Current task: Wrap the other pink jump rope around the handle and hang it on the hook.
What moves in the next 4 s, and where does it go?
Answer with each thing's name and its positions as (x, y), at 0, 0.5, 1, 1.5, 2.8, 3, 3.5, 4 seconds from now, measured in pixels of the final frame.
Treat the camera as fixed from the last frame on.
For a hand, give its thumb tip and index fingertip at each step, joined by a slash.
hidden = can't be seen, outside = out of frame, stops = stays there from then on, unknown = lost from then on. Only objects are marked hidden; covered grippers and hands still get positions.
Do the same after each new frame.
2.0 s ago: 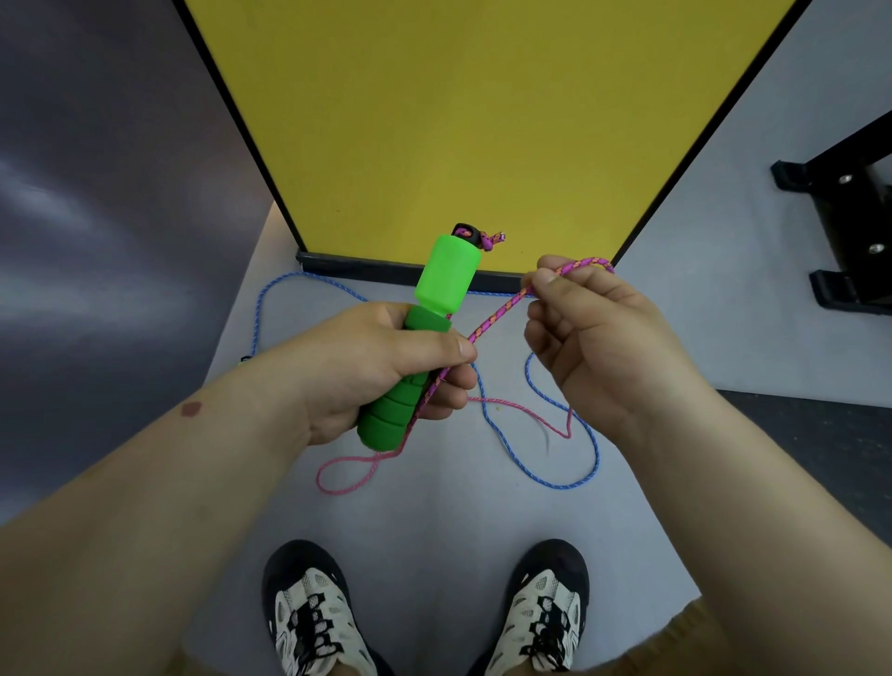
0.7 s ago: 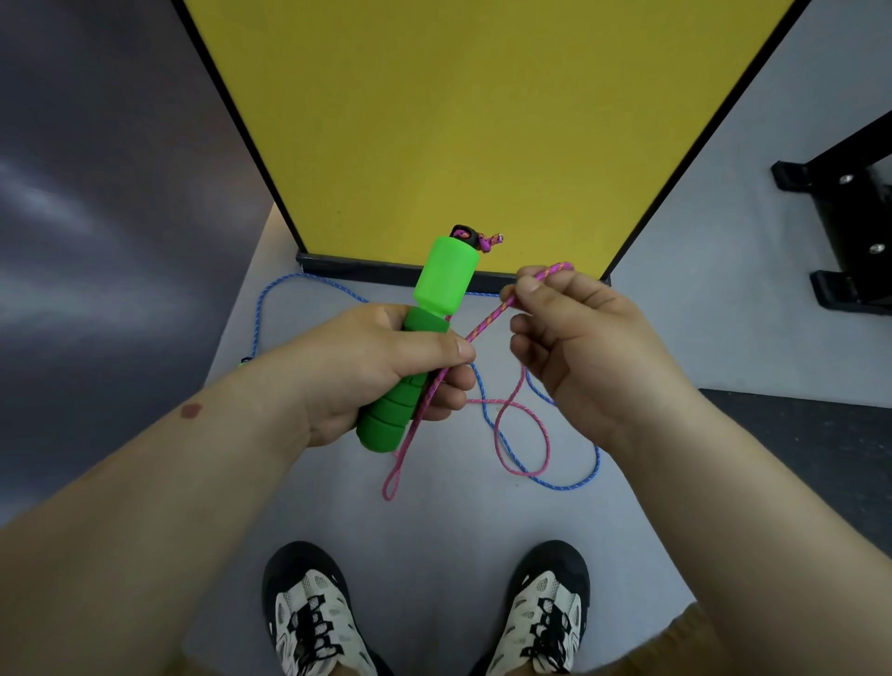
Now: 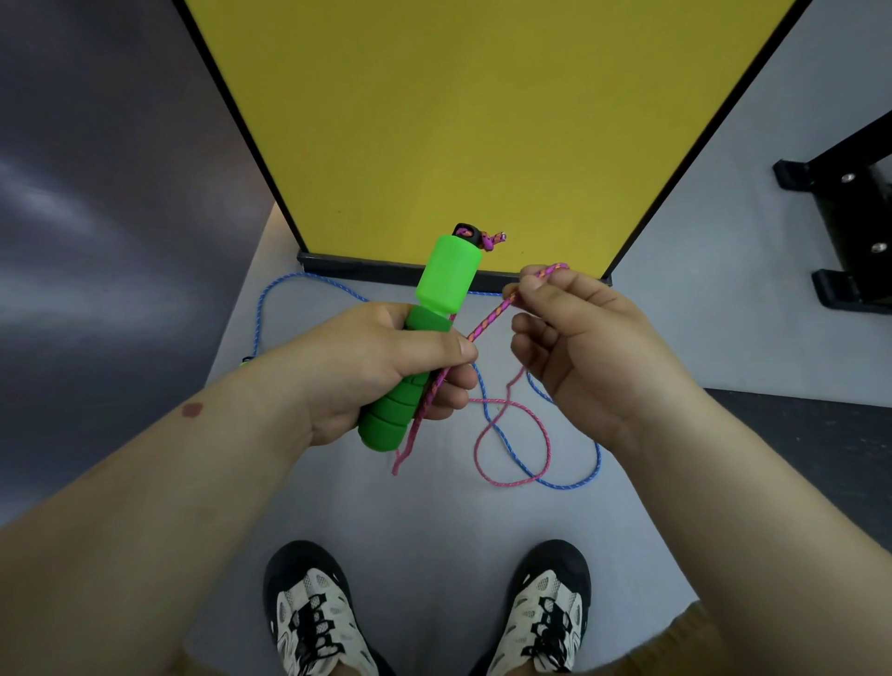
right hand: (519, 282)/(516, 279) (486, 310)/(480, 299) (485, 309)/(480, 298) (475, 319)/(469, 313) (487, 307)/(483, 298) (492, 303)/(490, 292) (500, 298)/(495, 289) (551, 267)/(548, 262)

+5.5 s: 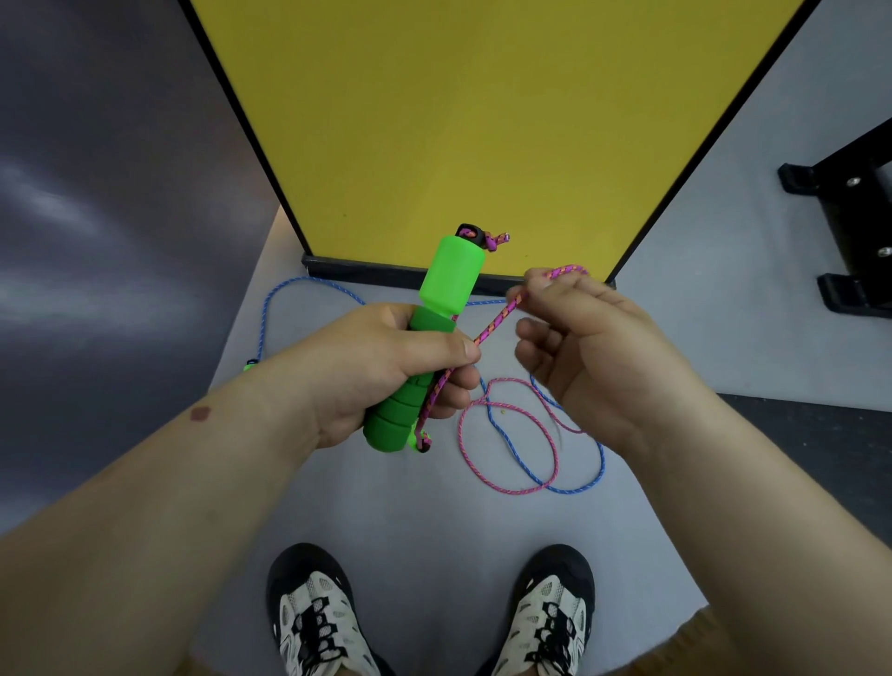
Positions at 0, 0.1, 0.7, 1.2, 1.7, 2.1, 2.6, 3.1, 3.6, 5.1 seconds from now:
pink jump rope with green handles: (432, 322) (432, 321) (432, 322) (436, 325) (432, 326) (435, 326) (431, 326) (430, 325) (428, 323) (433, 352)
left hand: (475, 352)/(475, 362) (476, 352)/(475, 362) (473, 353)/(473, 362) (478, 358)/(476, 367) (473, 355)/(473, 364) (476, 356)/(474, 366) (471, 356)/(469, 365) (472, 355)/(470, 362) (468, 351)/(473, 353) (421, 413)/(448, 373)
right hand: (527, 284)/(525, 282) (496, 310)/(485, 306) (506, 300)/(499, 297) (554, 267)/(551, 269) (520, 289)/(516, 287) (506, 298)/(506, 296) (558, 269)/(556, 267) (514, 298)/(514, 294) (467, 343)/(464, 333) (575, 248)/(564, 252)

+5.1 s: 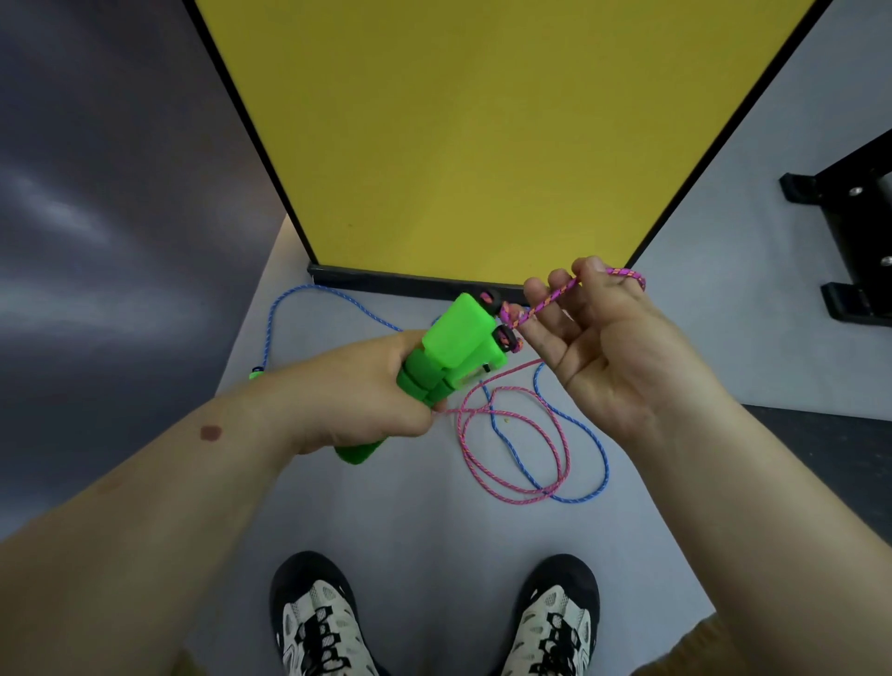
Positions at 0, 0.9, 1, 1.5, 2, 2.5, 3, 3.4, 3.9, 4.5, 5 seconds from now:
pink jump rope with green handles: (439, 362) (451, 351) (456, 352) (463, 369) (423, 330) (459, 350) (460, 350) (461, 350) (467, 349) (451, 327) (412, 301)
left hand: (427, 422)/(453, 383) (392, 370)/(433, 301) (397, 373)/(436, 303) (403, 389)/(441, 308) (380, 350)/(390, 286) (390, 375)/(431, 297) (407, 369)/(428, 307) (399, 370)/(435, 308) (411, 372)/(430, 328) (398, 353)/(412, 311) (383, 337)/(378, 285)
right hand: (579, 260)/(568, 264) (540, 350)/(497, 297) (549, 348)/(508, 288) (466, 340)/(483, 347) (592, 348)/(538, 297) (486, 317)/(483, 317) (492, 299)/(487, 311) (498, 297)/(489, 317) (500, 292)/(490, 316) (492, 353)/(469, 363) (486, 362)/(516, 374)

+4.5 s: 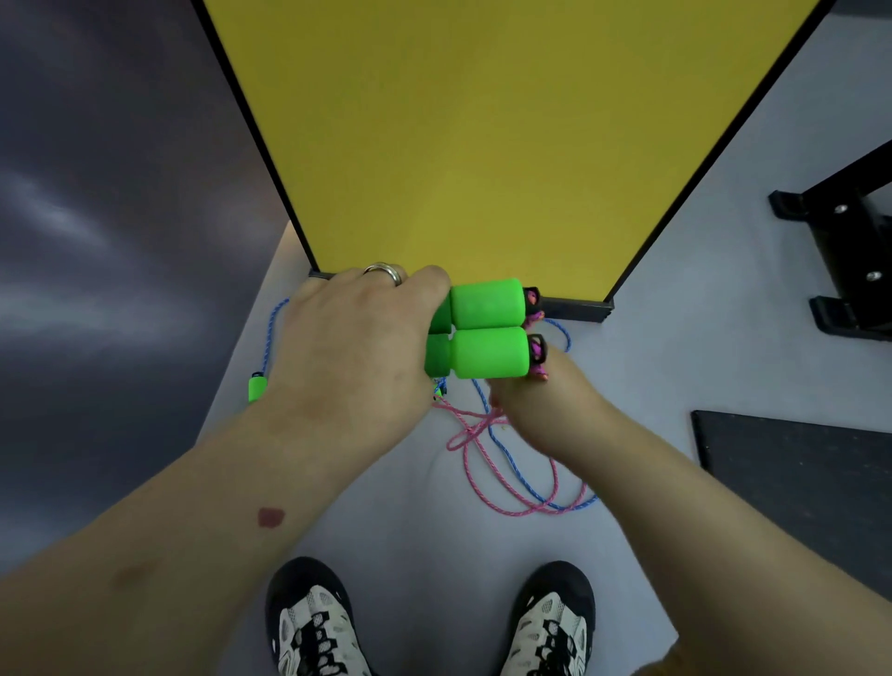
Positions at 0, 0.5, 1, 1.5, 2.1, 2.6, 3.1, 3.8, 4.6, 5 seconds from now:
pink jump rope with green handles: (454, 332) (418, 306) (455, 328) (439, 323) (428, 321) (460, 345) (443, 316) (430, 326) (473, 343) (446, 316)
left hand: (403, 357)/(417, 316) (390, 340)/(384, 291) (398, 361)/(423, 304) (392, 348)/(407, 310) (379, 346)/(392, 310) (426, 367)/(435, 320) (404, 352)/(408, 301) (381, 346)/(394, 310) (425, 361)/(437, 324) (394, 344)/(406, 306)
right hand: (493, 358)/(471, 368) (488, 366)/(516, 377) (491, 258)/(484, 289) (526, 375)/(483, 355) (481, 387)/(511, 402) (488, 293)/(493, 288) (471, 336)/(479, 381) (479, 350)/(485, 370) (460, 259)/(508, 308) (478, 349)/(476, 387)

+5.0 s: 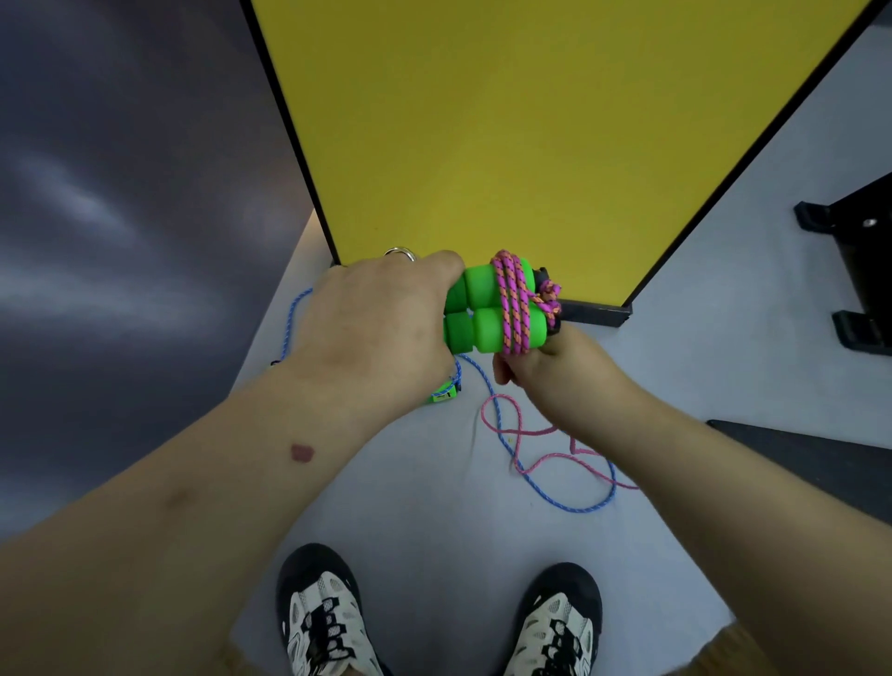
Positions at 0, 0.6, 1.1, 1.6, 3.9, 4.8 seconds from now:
pink jump rope with green handles: (477, 309) (458, 303) (483, 332) (494, 319) (490, 312) (481, 332)
left hand: (424, 334)/(439, 298) (406, 324)/(422, 292) (432, 344)/(451, 308) (438, 335)/(448, 306) (434, 330)/(441, 301) (422, 345)/(449, 310)
right hand: (505, 344)/(502, 381) (501, 345)/(494, 360) (487, 271)/(502, 265) (519, 302)/(524, 319) (492, 365)/(493, 394) (483, 310)/(508, 319)

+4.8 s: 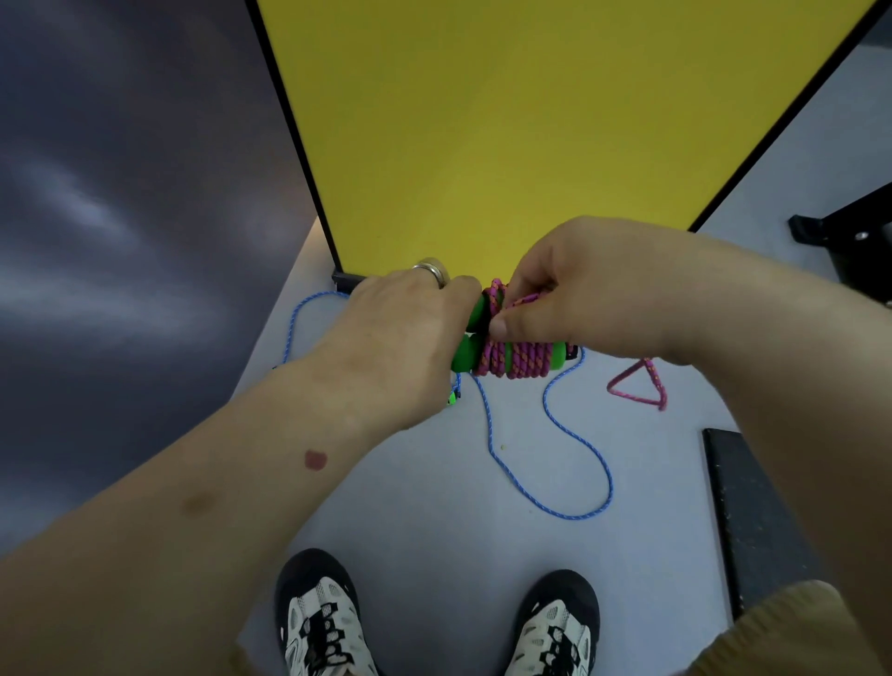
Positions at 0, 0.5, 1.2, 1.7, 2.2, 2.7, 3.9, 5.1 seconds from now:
pink jump rope with green handles: (482, 339) (494, 337) (496, 300) (473, 299) (501, 337) (516, 290) (414, 207) (418, 227)
left hand: (425, 351)/(451, 317) (426, 337)/(460, 306) (447, 330)/(457, 291) (431, 329)/(422, 307) (456, 351)/(455, 318) (512, 357)/(487, 248) (463, 231)/(400, 230) (475, 259)/(417, 232)
right hand: (484, 317)/(508, 326) (488, 277)/(505, 269) (496, 342)/(499, 373) (474, 335)/(506, 368) (475, 283)/(507, 276) (540, 332)/(543, 342) (445, 330)/(439, 324) (454, 314)/(456, 330)

